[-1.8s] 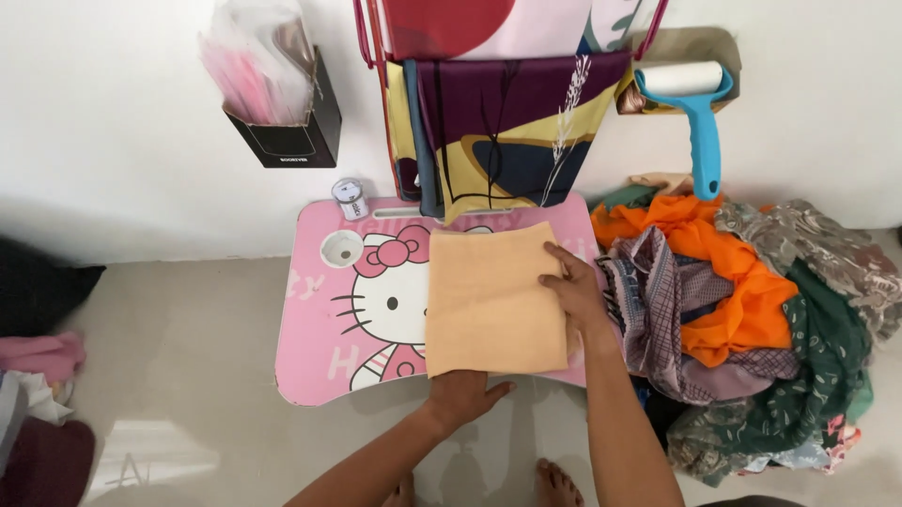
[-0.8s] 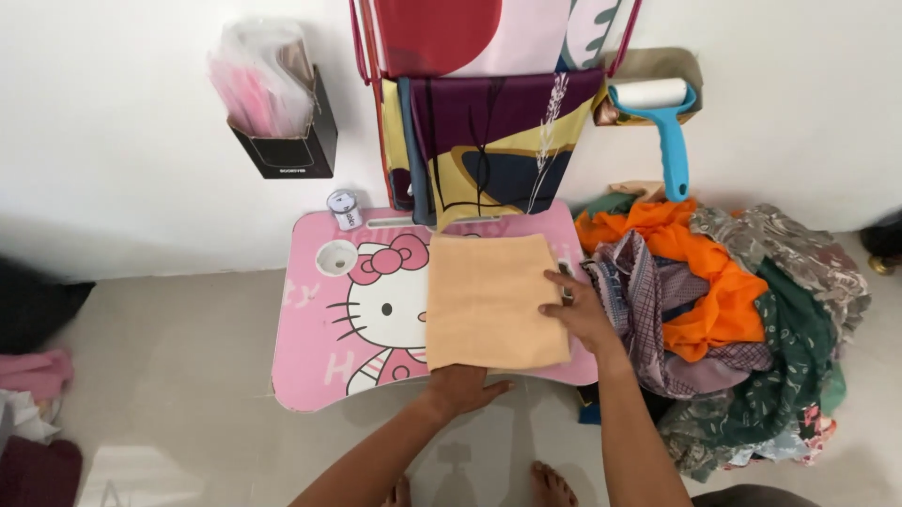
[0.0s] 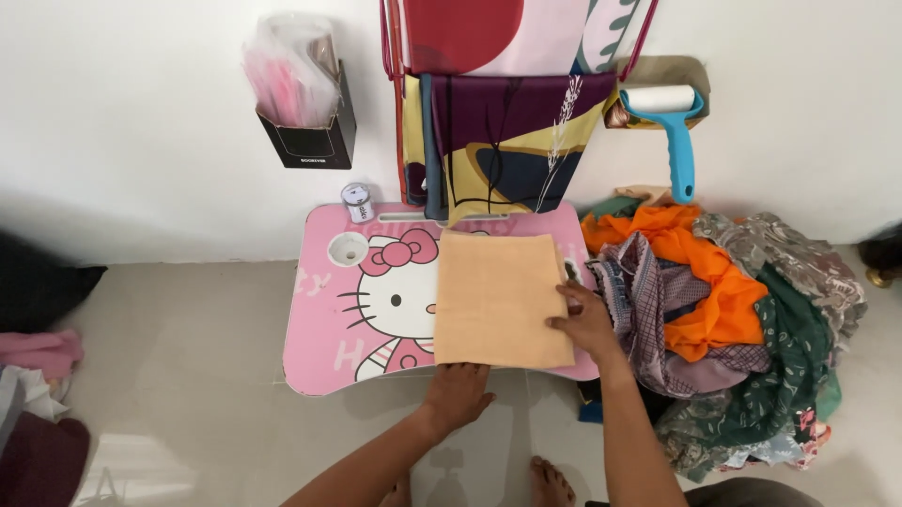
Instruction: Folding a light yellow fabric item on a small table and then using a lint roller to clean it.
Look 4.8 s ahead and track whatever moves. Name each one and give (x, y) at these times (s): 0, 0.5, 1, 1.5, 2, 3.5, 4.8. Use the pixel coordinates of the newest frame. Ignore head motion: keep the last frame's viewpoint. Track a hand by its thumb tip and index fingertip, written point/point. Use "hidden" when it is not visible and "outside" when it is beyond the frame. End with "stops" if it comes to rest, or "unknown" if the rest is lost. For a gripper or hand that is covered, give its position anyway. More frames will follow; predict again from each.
left hand: (489, 394)/(481, 358) (477, 396)/(501, 360) (471, 396)/(492, 370) (466, 382)/(489, 359) (469, 376)/(482, 359) (557, 356)/(561, 329) (471, 303)/(464, 269)
right hand: (551, 326)/(558, 289) (566, 329)/(563, 301) (572, 332)/(569, 307) (554, 341)/(584, 339) (564, 331)/(583, 322) (562, 269)/(570, 241) (481, 306)/(502, 272)

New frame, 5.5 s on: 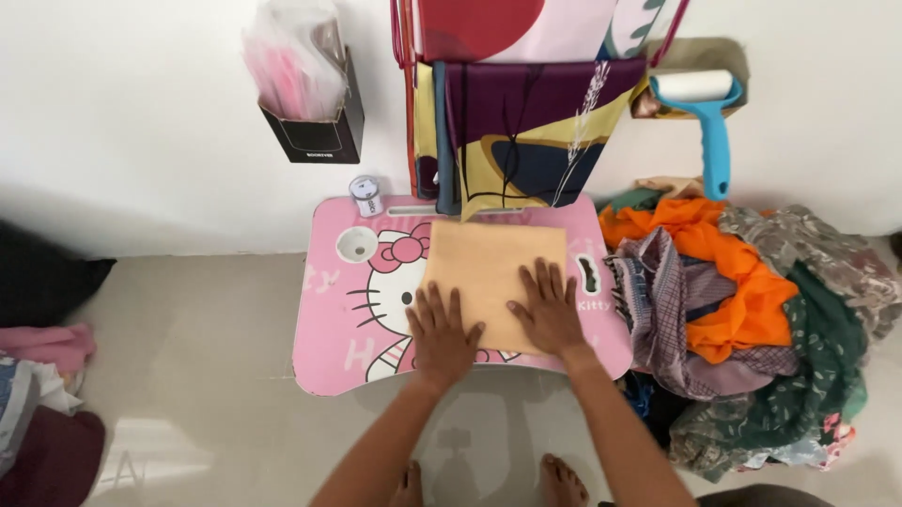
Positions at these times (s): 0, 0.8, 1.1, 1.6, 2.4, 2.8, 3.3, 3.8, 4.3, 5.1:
blue lint roller: (709, 113) (709, 113) (691, 103) (493, 318) (456, 253) (495, 300) (532, 308) (532, 242) (567, 311) (462, 305)
left hand: (485, 324)/(454, 290) (491, 334)/(447, 305) (483, 334)/(439, 308) (474, 396)/(469, 349) (467, 386)/(470, 346) (488, 380)/(484, 349) (494, 379)/(504, 343) (492, 378)/(505, 344) (492, 378)/(507, 345) (480, 407)/(493, 372)
right hand: (509, 304)/(524, 270) (664, 152)/(720, 123) (675, 144)/(693, 116) (505, 354)/(506, 315) (466, 277)/(465, 254) (502, 322)/(505, 296) (534, 333)/(538, 309) (537, 263)/(540, 246) (570, 330)/(577, 309) (470, 328)/(473, 304)

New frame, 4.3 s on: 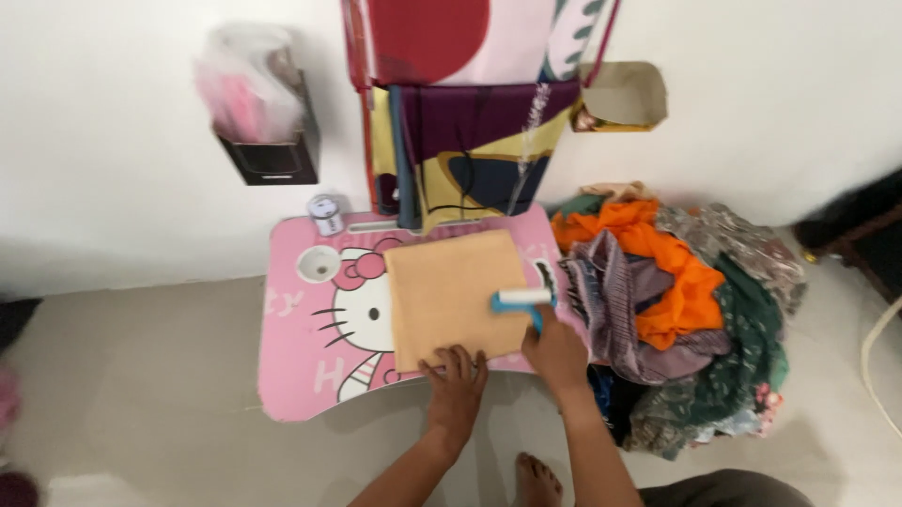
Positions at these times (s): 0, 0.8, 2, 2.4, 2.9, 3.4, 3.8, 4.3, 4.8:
blue lint roller: (531, 310) (432, 312) (421, 294) (465, 289) (495, 300) (484, 242) (526, 337) (507, 244) (504, 251)
left hand: (464, 383)/(476, 349) (455, 413)/(465, 377) (463, 416)/(462, 370) (475, 404)/(476, 349) (473, 400)/(475, 343) (474, 398)/(478, 345) (476, 407)/(478, 352) (472, 401)/(481, 348) (468, 384)/(478, 348)
right hand: (535, 328)/(540, 307) (440, 335)/(440, 311) (430, 314)/(429, 293) (470, 312)/(471, 288) (497, 325)/(500, 300) (490, 265)/(493, 246) (533, 361)/(537, 333) (510, 274)/(514, 251) (504, 280)/(510, 252)

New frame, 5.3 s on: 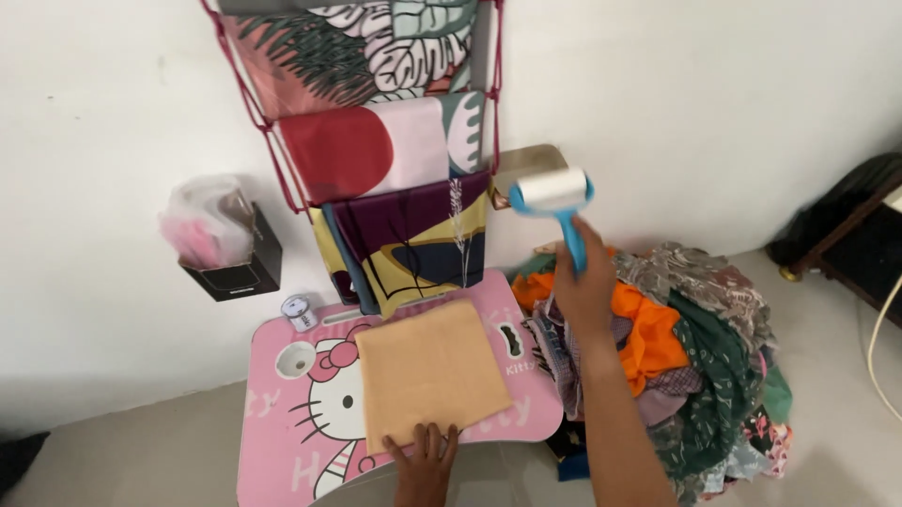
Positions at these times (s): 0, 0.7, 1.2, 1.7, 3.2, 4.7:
light yellow cloth: (430, 375) (431, 374) (437, 392) (421, 406) (416, 404) (418, 377)
left hand: (439, 466)/(449, 427) (419, 465)/(423, 416) (393, 470)/(407, 436) (358, 443)/(370, 424) (372, 448)/(372, 430) (361, 375)/(347, 378)
right hand: (560, 248)/(572, 222) (532, 264)/(563, 233) (502, 440)/(478, 399) (503, 405)/(481, 391) (486, 420)/(475, 399) (472, 346)/(480, 347)

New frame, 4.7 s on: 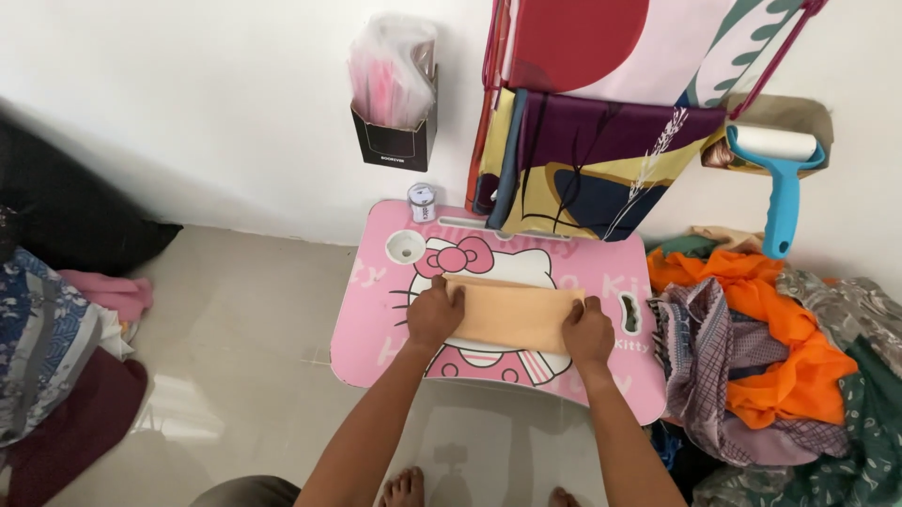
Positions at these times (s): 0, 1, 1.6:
left hand: (459, 291)/(443, 289) (498, 307)/(499, 275) (502, 315)/(497, 276)
right hand: (577, 304)/(582, 308) (549, 314)/(563, 283) (531, 323)/(548, 293)

